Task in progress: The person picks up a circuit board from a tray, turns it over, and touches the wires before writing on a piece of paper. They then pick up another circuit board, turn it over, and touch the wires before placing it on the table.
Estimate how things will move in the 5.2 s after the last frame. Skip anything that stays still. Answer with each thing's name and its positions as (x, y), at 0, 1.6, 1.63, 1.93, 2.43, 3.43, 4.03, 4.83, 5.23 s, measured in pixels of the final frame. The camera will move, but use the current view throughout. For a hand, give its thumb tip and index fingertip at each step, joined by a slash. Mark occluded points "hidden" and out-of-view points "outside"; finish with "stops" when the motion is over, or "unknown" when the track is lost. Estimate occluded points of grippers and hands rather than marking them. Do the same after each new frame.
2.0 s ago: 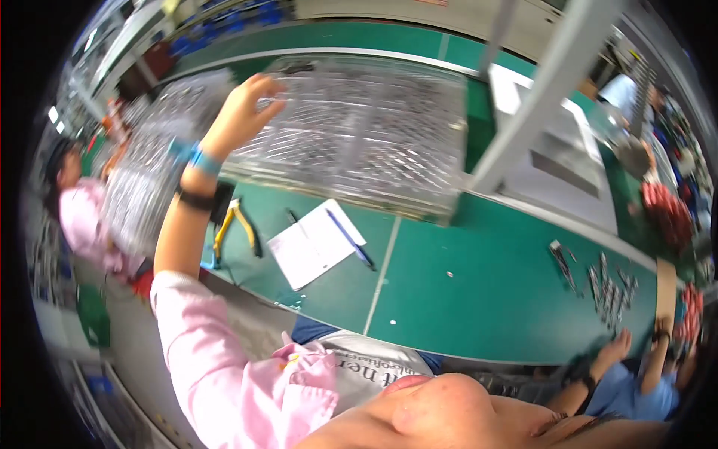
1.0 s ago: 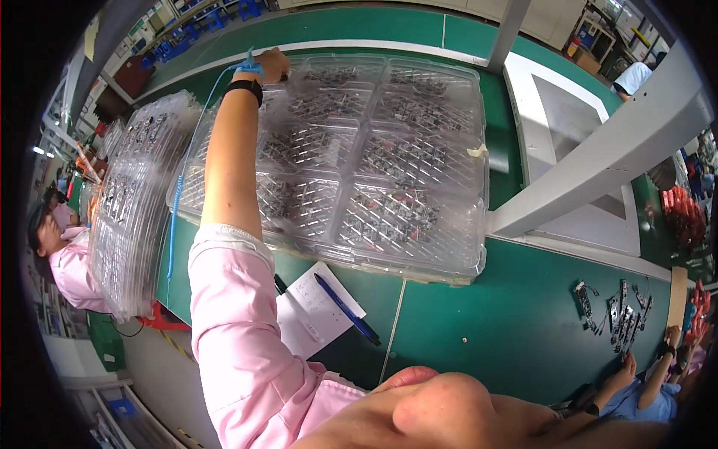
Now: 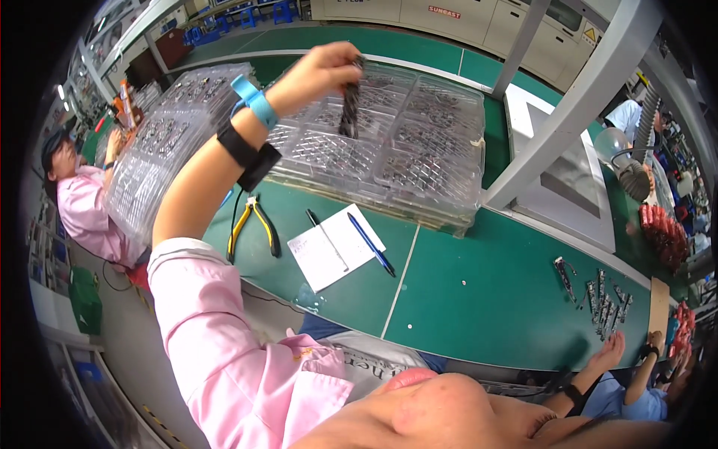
black circuit board with wires: (351, 103) (440, 250) (439, 250) (439, 254) (438, 255) (436, 258) (438, 256) (420, 284) (412, 279)
left hand: (361, 73)/(362, 67) (411, 262)/(421, 228) (410, 263)/(421, 229) (410, 269)/(423, 229) (410, 270)/(422, 225) (414, 258)/(423, 212) (414, 273)/(416, 231) (407, 282)/(431, 263) (403, 268)/(427, 256)
right hand: (618, 337)/(619, 331) (490, 266)/(470, 251) (491, 265)/(471, 251) (492, 262)/(470, 252) (496, 265)/(471, 254) (474, 281)/(471, 266) (468, 279)/(470, 274) (461, 270)/(459, 249) (474, 275)/(467, 267)

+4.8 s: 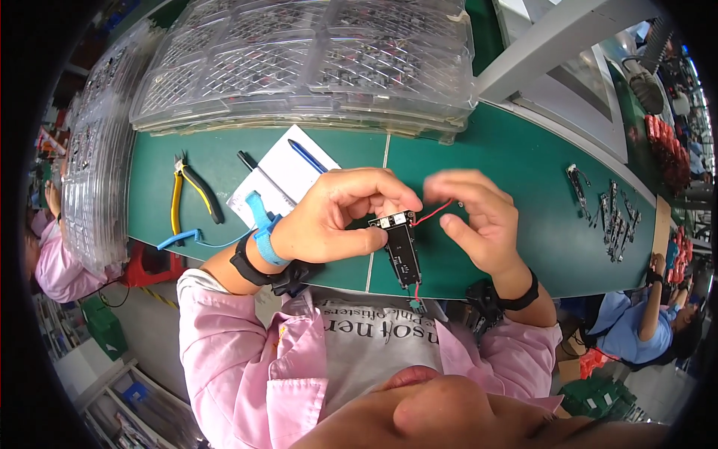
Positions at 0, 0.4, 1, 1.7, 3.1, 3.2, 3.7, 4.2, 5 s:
black circuit board with wires: (401, 247) (388, 234) (384, 233) (561, 193) (635, 260) stops
black circuit board with wires: hidden hidden hidden hidden outside outside (283, 47) (376, 307) (425, 245)
left hand: (381, 236)/(412, 205) (374, 214)/(406, 190) (366, 210)/(395, 185) (392, 194)/(402, 160) outside outside outside (345, 236)/(333, 216) (376, 189)/(394, 157)
right hand: (458, 204)/(452, 174) (478, 209)/(467, 200) (472, 216)/(459, 195) (556, 212)/(560, 196) (613, 271)/(611, 266) (613, 272)/(611, 268) (615, 259)/(615, 253) (421, 279)/(381, 229) (424, 204)/(411, 219)

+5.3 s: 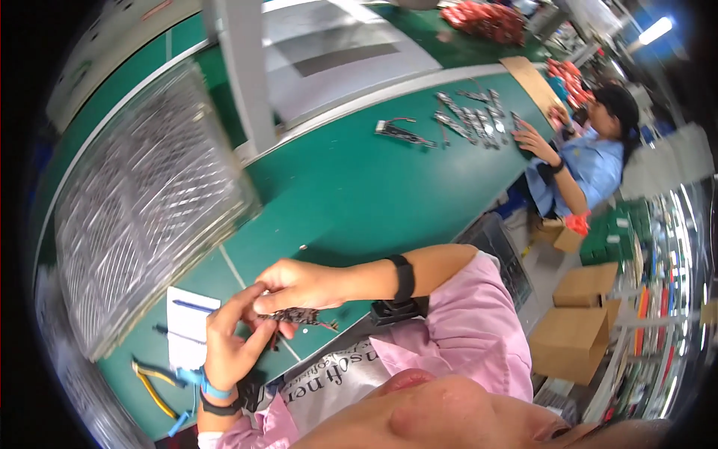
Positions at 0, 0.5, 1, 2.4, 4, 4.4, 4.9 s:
black circuit board with wires: (292, 315) (241, 276) (239, 279) (241, 291) (249, 275) (244, 284) (399, 127)
left hand: (269, 321)/(258, 291) (235, 304)/(203, 277) (236, 314)/(198, 290) (239, 329)/(200, 300) unknown
right hand: (259, 308)/(253, 315) (276, 260)/(260, 252) (286, 250)/(271, 236) (290, 256)/(276, 241) (283, 240)/(279, 255) (277, 249)/(270, 263) (424, 129)/(412, 119)

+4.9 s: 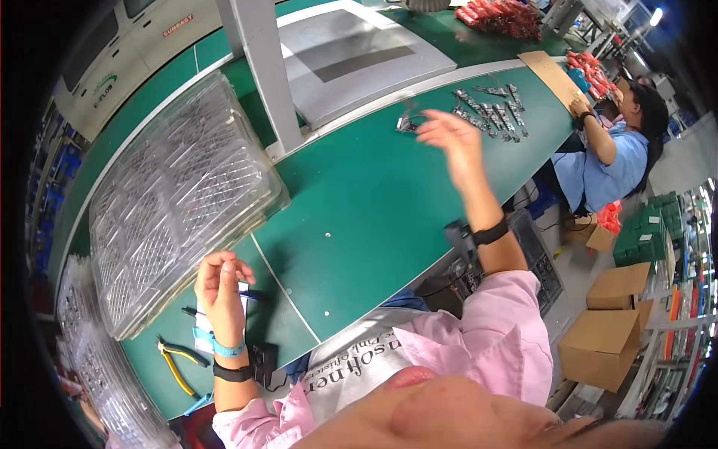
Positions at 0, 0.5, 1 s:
black circuit board with wires: (413, 121) (531, 116) hidden
left hand: (226, 264)/(231, 259) (188, 264)/(174, 250) (127, 270)/(119, 262)
right hand: (436, 122)/(425, 114) (526, 121)/(527, 120) (538, 118)/(535, 112)

